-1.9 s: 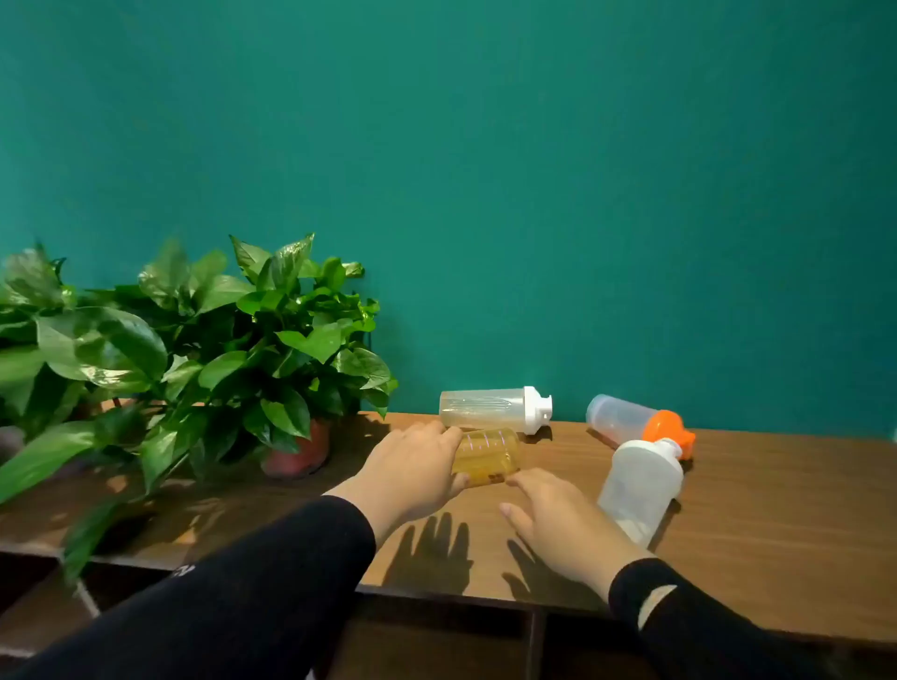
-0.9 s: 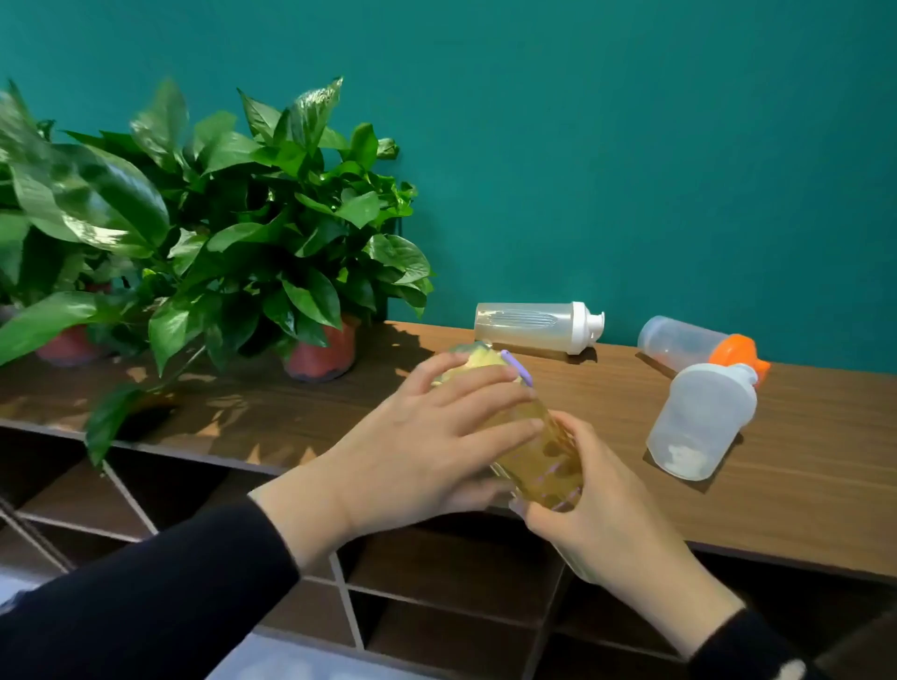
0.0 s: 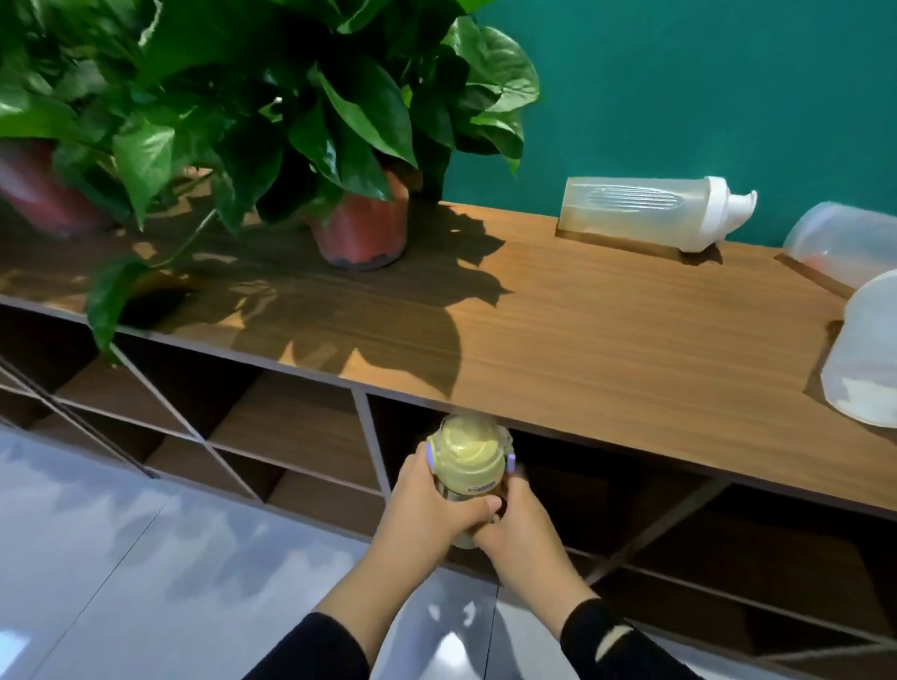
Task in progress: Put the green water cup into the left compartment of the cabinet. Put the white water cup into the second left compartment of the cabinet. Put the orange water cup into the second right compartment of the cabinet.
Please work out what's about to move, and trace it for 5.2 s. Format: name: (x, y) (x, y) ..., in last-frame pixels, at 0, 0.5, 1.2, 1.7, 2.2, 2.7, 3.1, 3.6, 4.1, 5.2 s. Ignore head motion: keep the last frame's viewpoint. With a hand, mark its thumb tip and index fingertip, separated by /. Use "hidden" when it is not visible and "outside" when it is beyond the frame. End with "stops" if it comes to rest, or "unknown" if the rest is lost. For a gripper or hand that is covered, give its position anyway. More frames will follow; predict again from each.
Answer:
yellow-green bottle with purple handle: (469, 470) (462, 449) (477, 470) stops
short white shaker cup: (868, 353) (868, 353) (868, 353) (871, 348) (738, 597) (564, 506) (564, 485) stops
shaker cup with orange lid: (858, 245) (858, 245) (858, 245) (858, 245) (858, 245) (858, 245) (858, 245) (858, 245) (858, 245) outside
left hand: (501, 508)/(466, 448) (486, 473)/(450, 428) (579, 507)/(586, 511) (654, 373)/(623, 327) (808, 677)/(769, 532) (585, 557)/(560, 491) (574, 522)/(561, 498) (716, 536)/(721, 519) (696, 335)/(665, 297) outside
right hand: (461, 526)/(478, 478) (461, 493)/(488, 444) (757, 498)/(724, 526) outside outside/(816, 517) (556, 549)/(582, 489) (564, 505)/(578, 504) outside outside outside

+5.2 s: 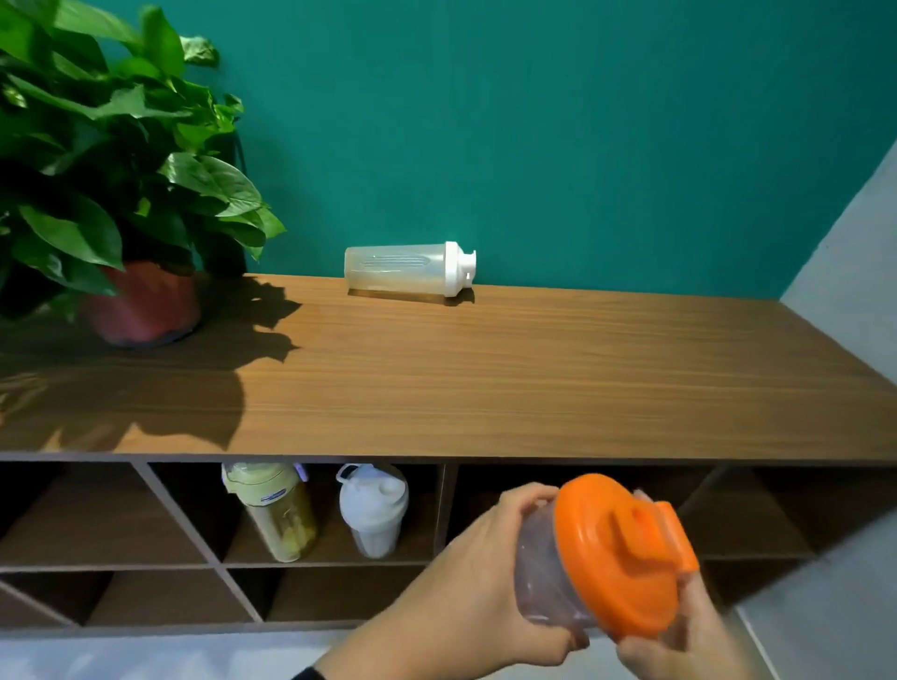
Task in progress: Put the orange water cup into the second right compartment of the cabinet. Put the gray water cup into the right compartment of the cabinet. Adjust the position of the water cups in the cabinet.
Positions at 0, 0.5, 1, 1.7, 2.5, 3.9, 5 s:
shaker cup with orange lid: (603, 558) (533, 509) (515, 504) stops
tall translucent gray shaker with white lid: (409, 269) (409, 269) (409, 269) (409, 269) (455, 259) (604, 509) (606, 510)
left hand: (581, 633)/(584, 492) (536, 544)/(523, 520) (508, 543)/(500, 514) (448, 347)/(451, 313) (456, 296)/(444, 237) (598, 533)/(586, 507) (515, 545)/(496, 529)
right hand: outside/(644, 482) (498, 526)/(555, 491) (494, 532)/(521, 532) (511, 365)/(512, 347) (506, 347)/(521, 325) (592, 522)/(629, 499) (548, 534)/(540, 513)

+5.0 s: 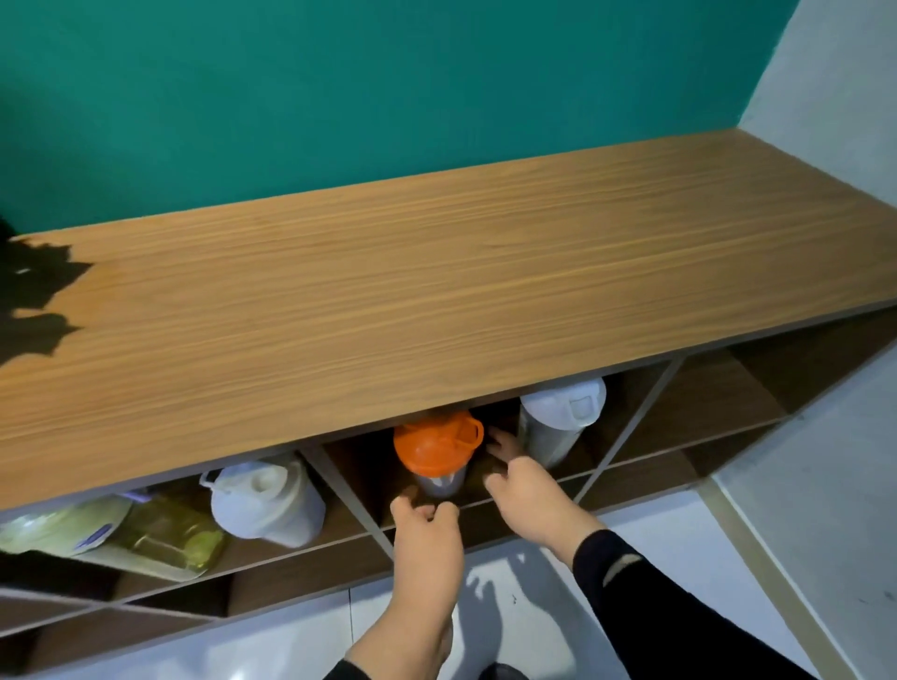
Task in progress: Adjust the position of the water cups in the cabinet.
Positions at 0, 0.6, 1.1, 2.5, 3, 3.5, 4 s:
yellow-green bottle with purple handle: (119, 533) (119, 533) (119, 533) (59, 545) (38, 552) (24, 561) (29, 557)
left hand: (445, 506)/(423, 488) (426, 464)/(423, 444) (269, 585)/(269, 562) (132, 582)/(110, 550) (85, 571)/(94, 528) (96, 571)/(104, 519) (96, 572)/(106, 519)
right hand: (488, 478)/(478, 454) (481, 481)/(475, 441) (323, 579)/(327, 528) (147, 581)/(190, 495) (117, 573)/(170, 488) (115, 597)/(145, 510) (121, 589)/(152, 506)

